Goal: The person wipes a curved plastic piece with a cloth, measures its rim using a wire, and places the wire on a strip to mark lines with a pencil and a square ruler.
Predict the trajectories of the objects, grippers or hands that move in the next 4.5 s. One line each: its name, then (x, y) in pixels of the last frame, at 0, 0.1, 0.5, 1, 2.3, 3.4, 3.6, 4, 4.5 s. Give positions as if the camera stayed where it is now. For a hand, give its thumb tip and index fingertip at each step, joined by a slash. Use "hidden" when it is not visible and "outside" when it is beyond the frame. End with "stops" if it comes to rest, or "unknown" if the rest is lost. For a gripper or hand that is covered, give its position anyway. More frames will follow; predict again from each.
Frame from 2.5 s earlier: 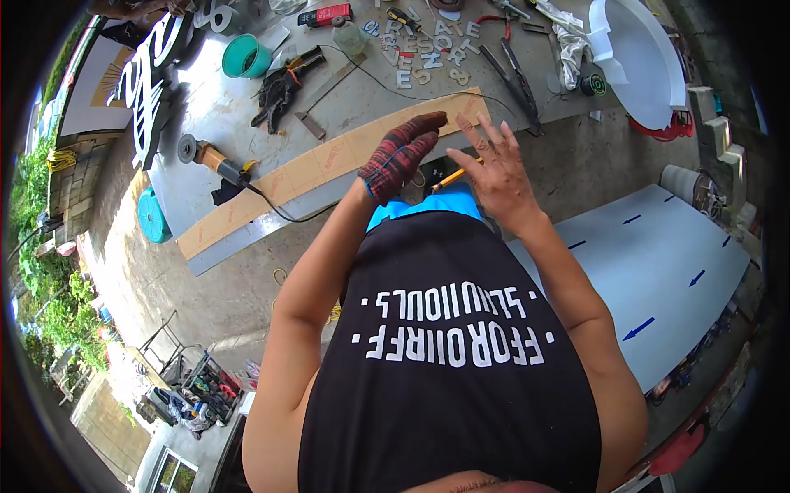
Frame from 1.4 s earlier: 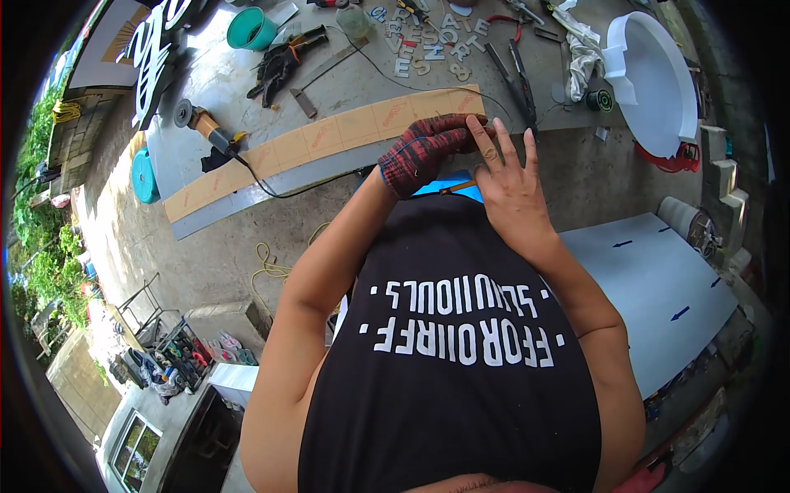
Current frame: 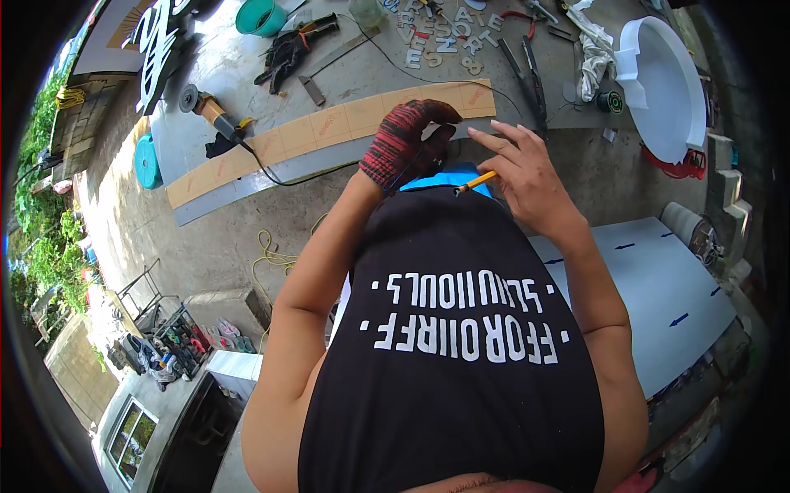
yellow pencil: (476, 181) (475, 182) (469, 185) (467, 186) (504, 166) (483, 188) (487, 145) (473, 96) (453, 71)
left hand: (452, 134)/(454, 119) (449, 136)/(455, 119) (453, 144)/(461, 129) (453, 142)/(459, 129) (417, 123)/(414, 123) (405, 144)/(401, 139) (393, 155)/(389, 150) (340, 219)/(339, 221) (343, 220)/(344, 223)
right hand: (498, 173)/(492, 172) (497, 173)/(493, 171) (496, 173)/(491, 169) (496, 173)/(492, 170) (498, 172)/(483, 168) (494, 171)/(484, 166) (487, 155)/(482, 150) (474, 108)/(481, 116) (557, 77)/(560, 79)

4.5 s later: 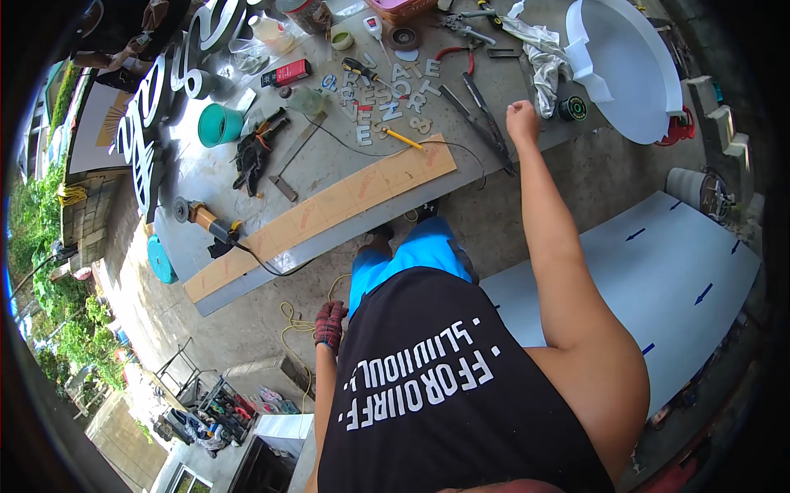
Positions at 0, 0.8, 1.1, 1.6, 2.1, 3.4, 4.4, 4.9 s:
steel square ruler: (526, 76) (526, 76) (525, 80) (529, 79) (501, 120) (252, 307) (277, 330) (261, 301)
left hand: (338, 304)/(341, 304) (345, 307)/(347, 308) (347, 302)/(349, 302) (344, 293)/(342, 290) (344, 278)/(326, 259) (275, 334)/(284, 329) (227, 234)/(211, 238) (210, 261)/(196, 251)
right hand: (507, 107)/(511, 107) (527, 118)/(538, 108) (527, 112)/(528, 105) (526, 92)/(529, 84) (503, 139)/(503, 133) (291, 341)/(296, 330) (300, 359)/(303, 356) (286, 332)/(290, 329)

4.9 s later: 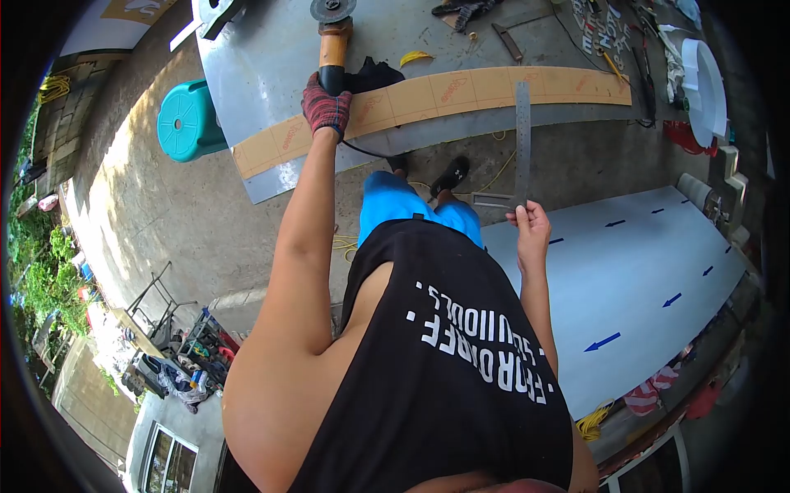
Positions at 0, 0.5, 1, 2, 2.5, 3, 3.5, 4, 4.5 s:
steel square ruler: (523, 150) (484, 120) (466, 107) (463, 105) (461, 104) (464, 105) stops
long tan paper-covered strip: (432, 95) (432, 97) (443, 116) (463, 112) stops
left hand: (347, 92)/(317, 74) (418, 123)/(415, 76) (438, 139)/(436, 95) (420, 72)/(412, 50) (450, 152)/(462, 104) (448, 150)/(466, 109) stops
right hand: (519, 205)/(516, 202) (491, 172)/(488, 169) (472, 149)/(470, 147) stops

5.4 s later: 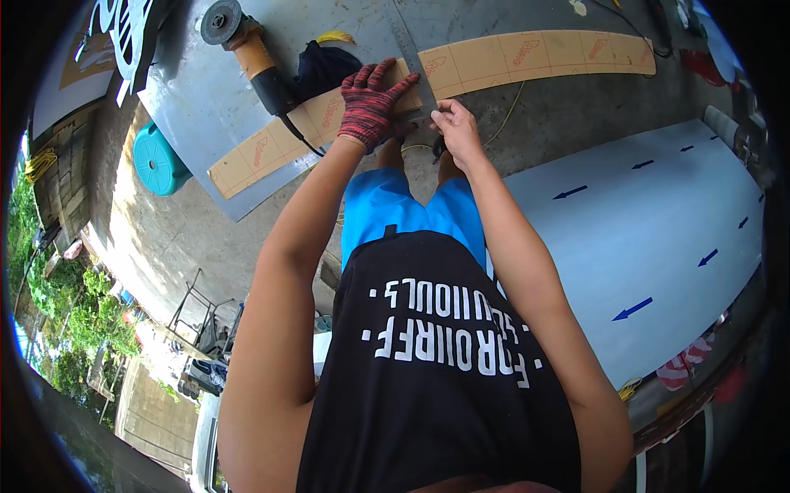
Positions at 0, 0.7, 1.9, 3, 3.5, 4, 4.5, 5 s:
long tan paper-covered strip: (423, 75) (426, 73) (453, 66) stops
left hand: (410, 127)/(417, 77) (412, 130)/(418, 76) (415, 127)/(419, 69) (409, 128)/(414, 71) (410, 130)/(416, 74) (405, 110)/(411, 72) (426, 144)/(413, 90) (509, 152)/(500, 104)
right hand: (432, 113)/(431, 108) (431, 114)/(432, 108) (620, 27)/(615, 24) (577, 135)/(573, 133) (585, 133)/(582, 132) (581, 165)/(578, 164) (586, 177)/(584, 175) (600, 186)/(598, 183)

